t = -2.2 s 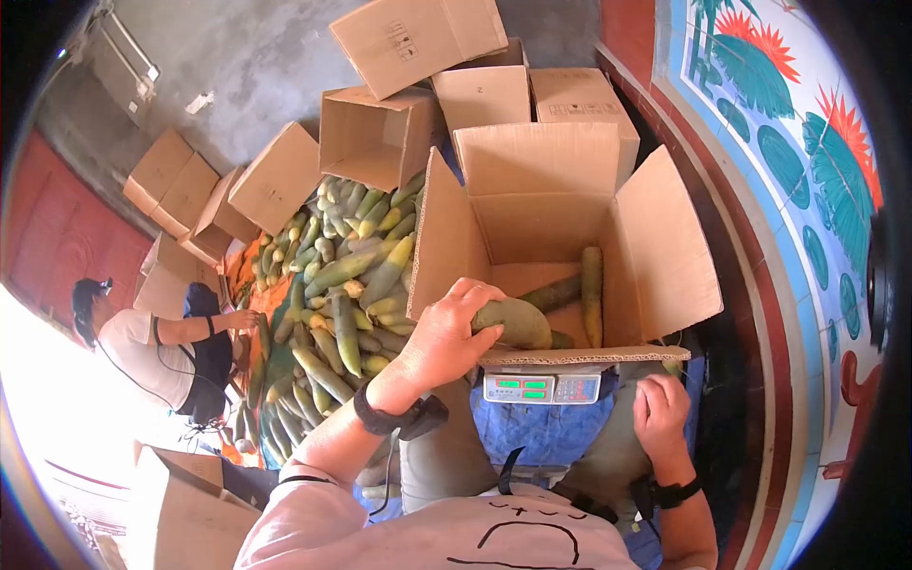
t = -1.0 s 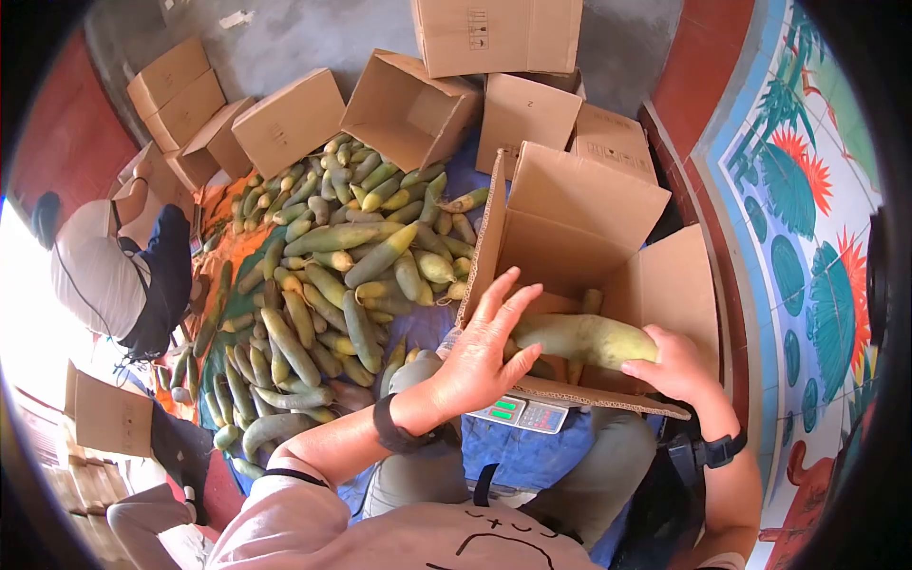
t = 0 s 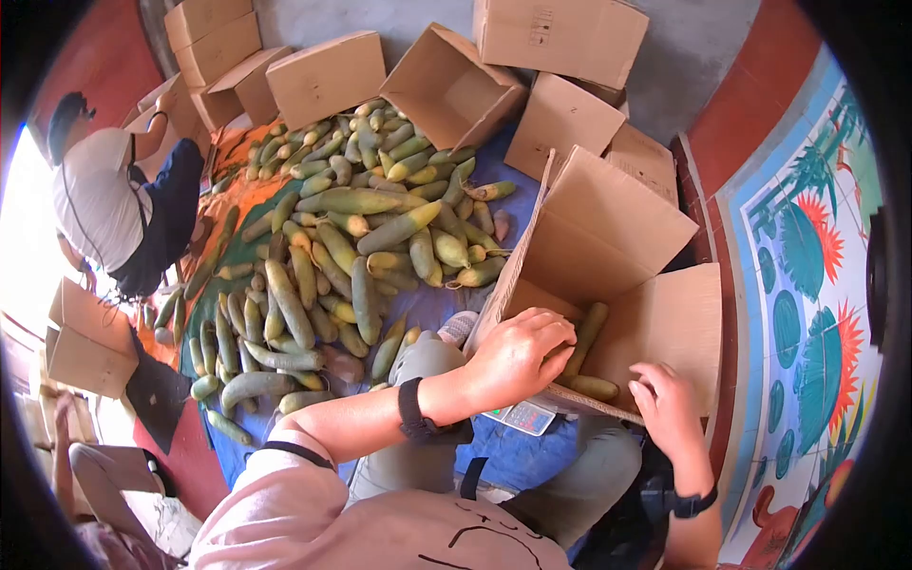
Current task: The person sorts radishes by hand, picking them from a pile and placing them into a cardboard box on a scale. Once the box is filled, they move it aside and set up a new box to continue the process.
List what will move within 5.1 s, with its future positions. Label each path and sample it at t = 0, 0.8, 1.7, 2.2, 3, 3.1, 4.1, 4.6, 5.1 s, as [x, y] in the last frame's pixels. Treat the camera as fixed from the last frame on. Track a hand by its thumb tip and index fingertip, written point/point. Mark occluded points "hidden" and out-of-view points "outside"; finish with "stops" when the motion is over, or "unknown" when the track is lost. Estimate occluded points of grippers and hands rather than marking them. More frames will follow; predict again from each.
small green radish with yellow tip: hidden [390, 344] [390, 344] [388, 337] [580, 257] [592, 289] hidden hidden [544, 384]
left hand: [564, 352]/[568, 337] [372, 314]/[361, 303] [393, 290]/[392, 299] [392, 352]/[384, 350] [549, 250]/[555, 284] [584, 267]/[581, 299] [604, 389]/[595, 382] [513, 305]/[512, 283] [523, 314]/[511, 266]
right hand: [635, 390]/[638, 376] [633, 452]/[636, 444] [633, 443]/[640, 431] [629, 445]/[632, 439] [632, 451]/[633, 447] [633, 452]/[634, 448] [632, 451]/[633, 446] stops

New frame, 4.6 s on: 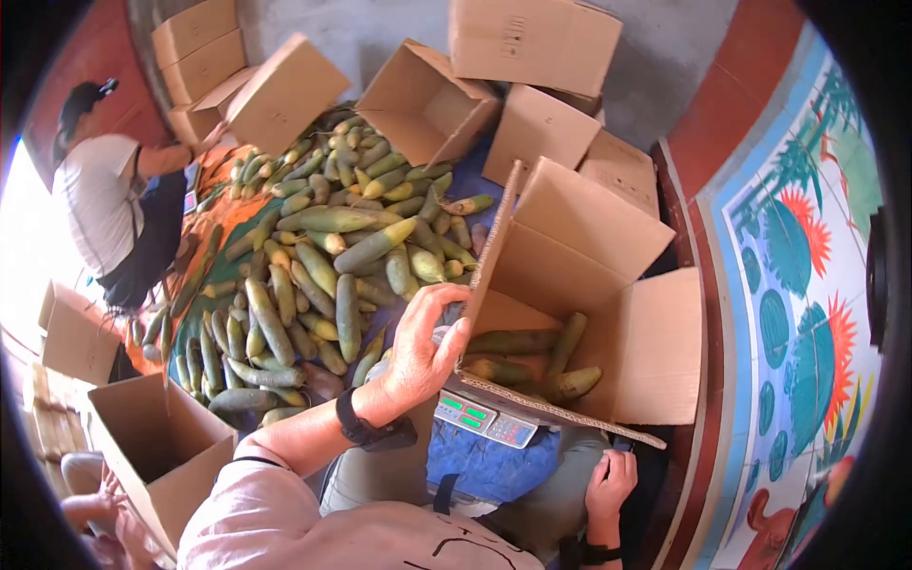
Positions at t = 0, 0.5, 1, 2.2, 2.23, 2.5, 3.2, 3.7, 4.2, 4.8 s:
plump radish with yellow end and long root: hidden hidden hidden hidden hidden hidden [335, 400] [335, 400] [345, 375] [399, 286]
left hand: [466, 320]/[466, 297] [481, 329]/[469, 281] [485, 332]/[476, 280] [362, 274]/[359, 274] [360, 278]/[353, 278] [343, 323]/[332, 317] [346, 332]/[346, 310] [311, 375]/[306, 356] [349, 386]/[340, 390] [343, 326]/[364, 320]

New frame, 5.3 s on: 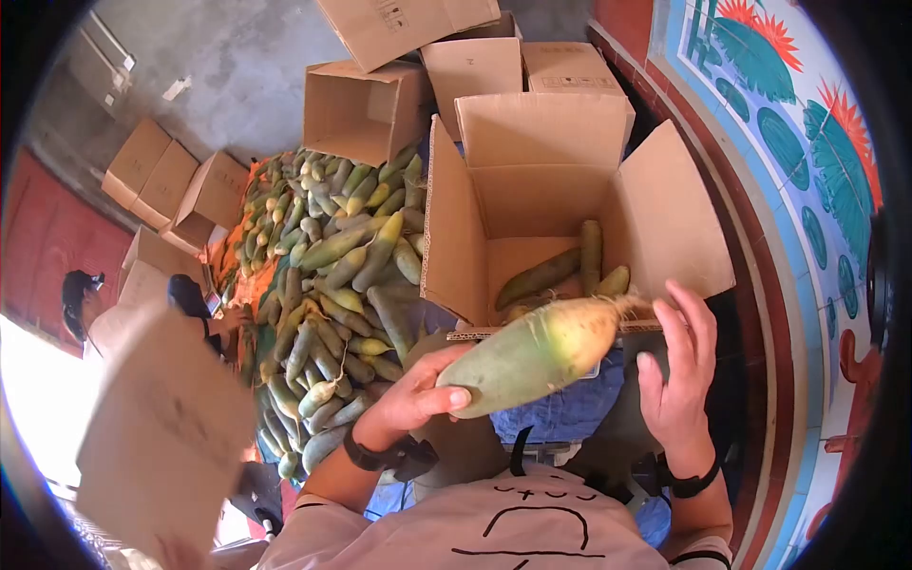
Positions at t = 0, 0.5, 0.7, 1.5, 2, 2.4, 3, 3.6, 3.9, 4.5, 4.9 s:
plump radish with yellow end and long root: [530, 353] [551, 324] [589, 301] [618, 264] [574, 313] [514, 286] stops
thick yellow-green radish: hidden hidden hidden hidden hidden hidden hidden hidden [403, 391] [304, 272] [533, 274]
left hand: [466, 397]/[496, 354] [460, 342]/[489, 308] [443, 337]/[466, 304] [411, 393]/[407, 389] [414, 421]/[395, 408] [411, 427]/[392, 419] [424, 437]/[428, 433] [409, 411]/[399, 412] [391, 397]/[398, 390] [167, 347]/[187, 354] [333, 295]/[382, 289]
right hand: [649, 351]/[665, 312] [677, 292]/[660, 315] [706, 247]/[681, 271] [640, 243]/[638, 267] [616, 284]/[627, 290] [622, 260]/[634, 266] [624, 252]/[631, 258] [625, 266]/[633, 273] [623, 266]/[633, 273] [553, 310]/[570, 255] [593, 324]/[621, 259]

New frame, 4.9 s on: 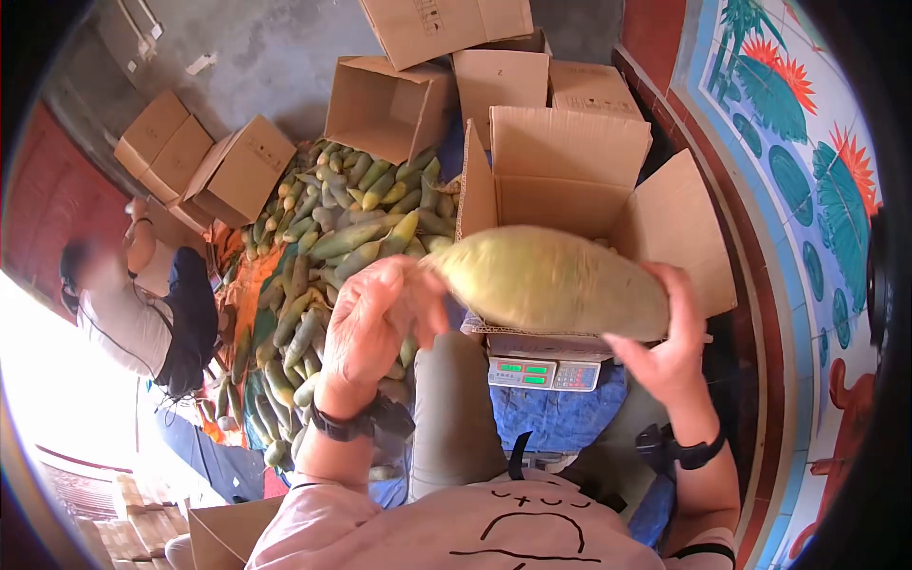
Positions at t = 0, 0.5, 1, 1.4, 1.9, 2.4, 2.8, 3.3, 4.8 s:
thick yellow-green radish: [549, 282] [631, 310] [560, 282] stops
long grey-green radish: [398, 320] [398, 320] [398, 320] [398, 320] [396, 312] [392, 311] [395, 312] [375, 332] [491, 309]
left hand: [384, 273]/[429, 273] [392, 349]/[403, 352] [395, 367]/[402, 370] [401, 359]/[403, 361] [396, 307]/[373, 299] [406, 316]/[379, 315] [414, 332]/[393, 320] [397, 339]/[375, 320] [507, 361]/[551, 332]
right hand: [615, 327]/[646, 268] [651, 314]/[665, 279] [650, 288]/[650, 284] [637, 299]/[642, 294] [645, 305]/[647, 294] [645, 312]/[649, 303] [645, 307]/[648, 297] [642, 306]/[645, 296] [535, 427]/[574, 366]

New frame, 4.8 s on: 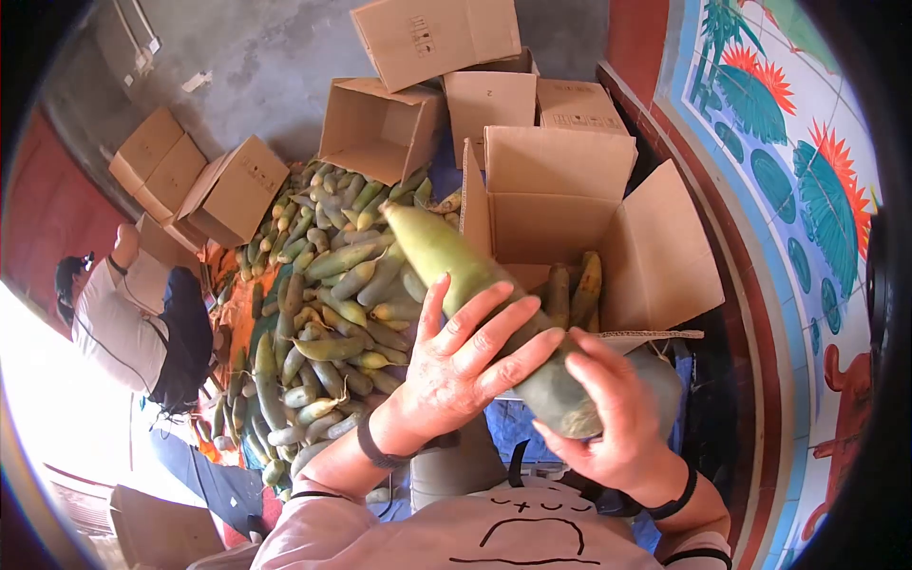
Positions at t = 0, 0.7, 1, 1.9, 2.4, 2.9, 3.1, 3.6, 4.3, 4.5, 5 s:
long grey-green radish: [492, 316] [624, 315] [589, 305] [538, 335] [538, 335] [538, 335] hidden hidden hidden hidden hidden
tapered green radish: hidden hidden hidden [423, 400] [411, 418] [397, 391] [367, 345] [494, 321] [625, 310] [599, 317] [562, 331]
left hand: [512, 361]/[551, 329] [407, 363]/[404, 351] [415, 413]/[413, 405] [418, 440]/[408, 417] [430, 400]/[427, 392] [406, 398]/[386, 385] [357, 350]/[344, 340] [431, 329]/[444, 295] [404, 381]/[401, 381] [419, 420]/[415, 416] [431, 423]/[429, 419]
right hand: [542, 420]/[576, 355] [644, 313]/[658, 283] [632, 292]/[636, 272] [634, 308]/[636, 309] [630, 315]/[632, 318] [632, 322]/[635, 326] [628, 322]/[631, 323] [535, 381]/[544, 321] [642, 307]/[648, 281] [633, 301]/[635, 287] [636, 300]/[636, 301]

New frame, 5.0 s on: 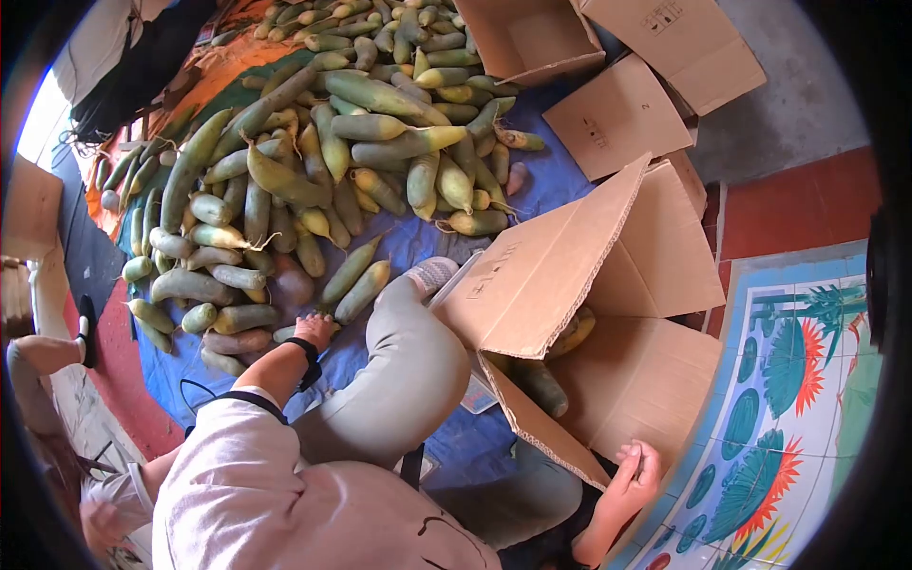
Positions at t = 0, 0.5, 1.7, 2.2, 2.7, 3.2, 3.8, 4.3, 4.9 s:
short pale green radish: [296, 333] [299, 340] [551, 420] [637, 421] [546, 342] stops
left hand: [327, 331]/[326, 323] [330, 341]/[322, 330] [547, 468]/[559, 430] [378, 286]/[397, 288] [334, 269]/[339, 281] [316, 300]/[311, 306] [319, 312]/[314, 315] [330, 309]/[325, 314] [461, 399]/[468, 336]
right hand: [637, 449]/[634, 446] [644, 448]/[636, 444] [541, 520]/[606, 495] [655, 460]/[678, 443] [645, 456]/[647, 450] [640, 466]/[636, 457] [654, 511]/[658, 498] [641, 512]/[654, 502] [665, 470]/[668, 462]

